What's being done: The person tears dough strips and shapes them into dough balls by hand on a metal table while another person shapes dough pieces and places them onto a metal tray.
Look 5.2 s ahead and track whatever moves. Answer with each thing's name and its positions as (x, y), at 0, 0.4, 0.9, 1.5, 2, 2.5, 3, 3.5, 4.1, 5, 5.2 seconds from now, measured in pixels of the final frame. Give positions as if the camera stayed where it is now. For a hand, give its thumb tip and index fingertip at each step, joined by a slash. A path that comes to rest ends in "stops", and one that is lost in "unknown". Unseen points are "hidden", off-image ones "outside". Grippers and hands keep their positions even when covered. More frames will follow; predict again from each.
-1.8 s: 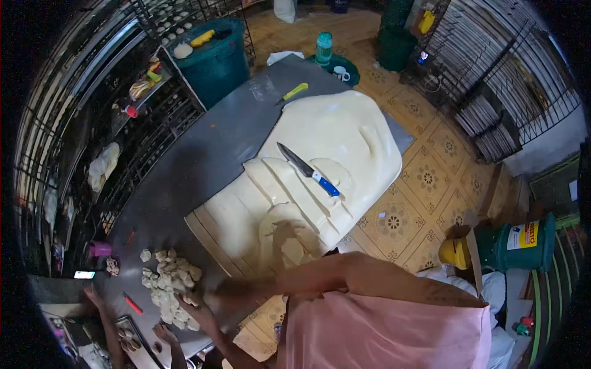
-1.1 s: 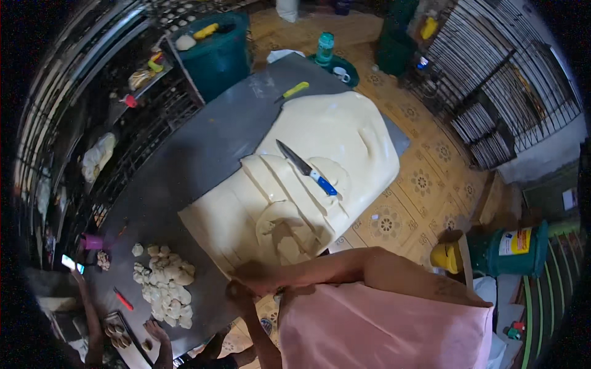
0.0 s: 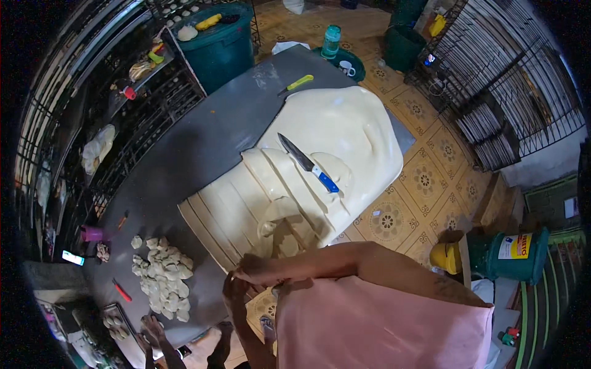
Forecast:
long dough strip: (270, 220) (261, 226) (273, 229) (272, 230) (275, 229) (267, 247) (277, 238) (257, 256) (257, 271) (220, 290) (227, 283)
left hand: (237, 280)/(232, 271) (224, 280)/(222, 278) (204, 281)/(194, 282) (250, 268)/(247, 261) (232, 261)/(237, 264) (225, 272)/(211, 267) (245, 265)/(243, 264) (217, 268)/(206, 270) (243, 267)/(236, 263) (194, 277)/(183, 277) (233, 282)/(220, 275)
right hand: (244, 279)/(240, 272) (233, 286)/(227, 282) (240, 304)/(232, 294) (258, 268)/(249, 262) (252, 268)/(248, 261) (233, 279)/(224, 273) (249, 270)/(239, 261) (243, 283)/(236, 276) (248, 270)/(233, 260) (226, 295)/(221, 287) (233, 285)/(220, 281)

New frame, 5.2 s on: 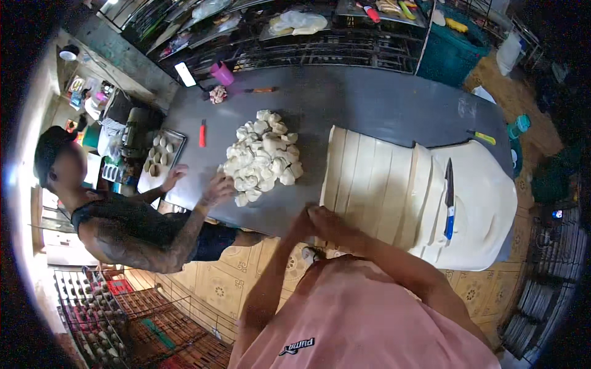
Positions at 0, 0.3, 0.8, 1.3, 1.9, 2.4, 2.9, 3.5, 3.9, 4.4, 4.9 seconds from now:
long dough strip: (312, 214) (323, 218) (313, 205) (336, 197) (342, 225) (308, 214) hidden hidden hidden hidden hidden
long dough strip: (418, 194) (418, 194) (418, 194) (418, 194) (418, 194) (418, 194) (418, 194) (418, 194) (420, 196) (363, 221) (348, 220)
left hand: (317, 219)/(313, 204) (313, 219)/(312, 214) (318, 200)/(315, 199) (307, 201)/(301, 183) (345, 219)/(343, 216) (315, 207)/(312, 210) (307, 211)/(303, 192) (400, 226)/(389, 223) (422, 163)/(420, 151) (320, 227)/(320, 207) (315, 232)/(309, 219)
right hand: (315, 220)/(311, 208) (315, 236)/(318, 224) (317, 218)/(322, 213) (324, 210)/(325, 205) (340, 232)/(340, 209) (310, 230)/(311, 221) (326, 226)/(332, 212) (423, 228)/(430, 217) (393, 237)/(418, 214) (397, 229)/(416, 217) (371, 235)/(372, 216)

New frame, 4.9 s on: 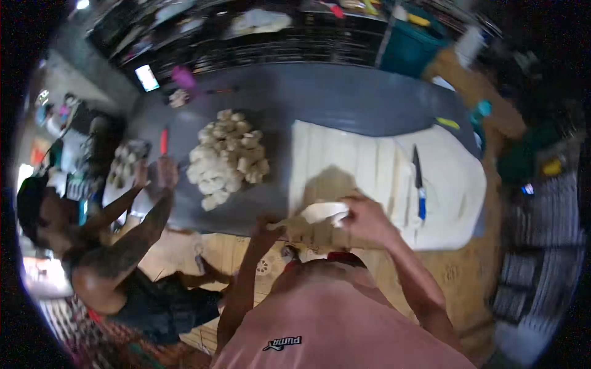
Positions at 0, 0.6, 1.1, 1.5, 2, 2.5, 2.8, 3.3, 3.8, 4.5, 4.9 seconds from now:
long dough strip: (316, 212) (336, 198) (334, 193) (343, 192) (336, 197) (331, 199) (339, 209) (339, 203) (323, 209) (318, 218) (315, 212)
left hand: (283, 230)/(274, 218) (291, 224)/(289, 224) (293, 213)/(288, 207) (269, 196)/(258, 184) (301, 218)/(297, 212) (280, 196)/(275, 198) (286, 212)/(282, 203) (316, 219)/(311, 213) (278, 188)/(261, 182) (316, 217)/(312, 210) (294, 194)/(288, 197)
right hand: (342, 223)/(340, 204) (298, 241)/(291, 222) (297, 225)/(291, 214) (282, 210)/(279, 194) (299, 225)/(297, 212) (298, 230)/(297, 225) (292, 216)/(286, 203) (314, 221)/(311, 211) (304, 219)/(298, 211) (316, 223)/(313, 211) (314, 223)/(312, 218)

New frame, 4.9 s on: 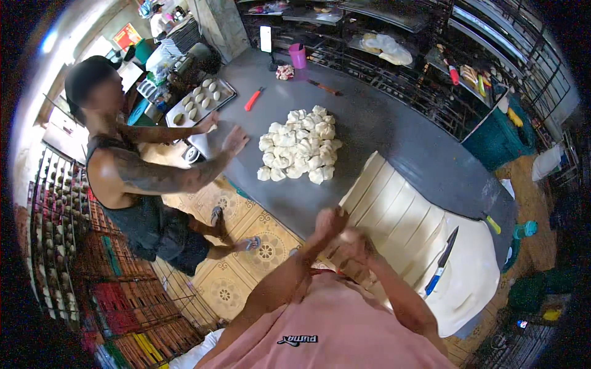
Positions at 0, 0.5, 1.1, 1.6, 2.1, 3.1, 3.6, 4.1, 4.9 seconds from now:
long dough strip: (349, 236) (342, 238) (357, 232) (351, 230) (360, 214) (348, 234) (335, 224) (349, 235) (331, 233)
left hand: (342, 211)/(336, 211) (343, 237)/(342, 223) (353, 234)/(348, 231) (348, 222)/(344, 224) (345, 205)/(338, 185) (351, 229)/(346, 227) (335, 223)/(331, 206) (349, 236)/(348, 232) (335, 234)/(332, 238)
right hand: (342, 245)/(343, 240) (348, 239)/(348, 226) (352, 240)/(358, 225) (348, 234)/(351, 231) (351, 221)/(346, 216) (344, 243)/(348, 237) (340, 240)/(340, 223) (344, 243)/(347, 231) (328, 246)/(338, 235)

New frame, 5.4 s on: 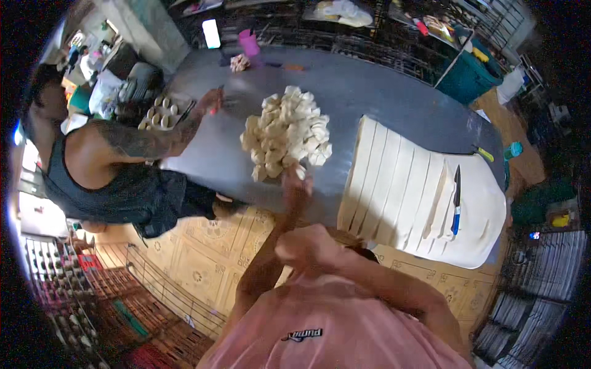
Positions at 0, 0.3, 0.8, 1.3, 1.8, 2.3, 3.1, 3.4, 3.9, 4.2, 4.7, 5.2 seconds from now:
long dough strip: (441, 201) (441, 201) (441, 201) (439, 203) (362, 218) (306, 201) (300, 197) (338, 202) (335, 201) (335, 201) (332, 204) (339, 203)
left hand: (314, 184)/(307, 178) (339, 218)/(340, 212) (422, 225)/(417, 222) (437, 195)/(438, 184) (336, 214)/(338, 202) (304, 219)/(302, 198) (289, 205)/(289, 191) (296, 204)/(296, 195) (287, 186)/(284, 192) (284, 183)/(280, 190) (293, 203)/(290, 191) (305, 194)/(303, 193)
right hand: (296, 247)/(294, 242) (362, 217)/(363, 203) (450, 229)/(456, 219) (420, 227)/(439, 211) (391, 235)/(395, 218) (314, 219)/(315, 196) (312, 208)/(310, 186) (305, 211)/(306, 200) (291, 204)/(290, 194) (290, 207)/(293, 203) (289, 205)/(288, 192) (302, 205)/(306, 194)

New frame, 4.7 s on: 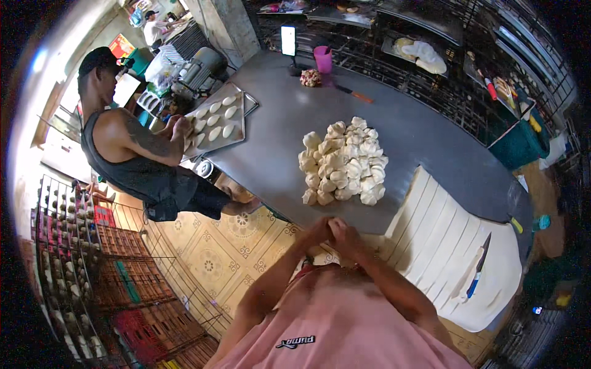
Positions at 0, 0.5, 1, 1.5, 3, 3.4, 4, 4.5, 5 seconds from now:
long dough strip: (371, 244) (379, 245) (337, 220) (334, 229) (338, 227) (340, 233) (357, 215) (348, 238) (351, 233)
left hand: (334, 230)/(335, 218) (350, 228)/(347, 225) (332, 197)/(323, 188) (332, 229)/(330, 222) (344, 226)/(345, 223) (344, 219)/(339, 219) (337, 210)/(328, 186) (351, 233)/(348, 228) (355, 227)/(351, 228)
right hand: (331, 233)/(335, 221) (344, 236)/(351, 227) (333, 226)/(336, 216) (329, 237)/(333, 223) (343, 239)/(348, 223) (337, 234)/(343, 224) (341, 227)/(345, 211) (340, 243)/(349, 226) (347, 243)/(354, 226)

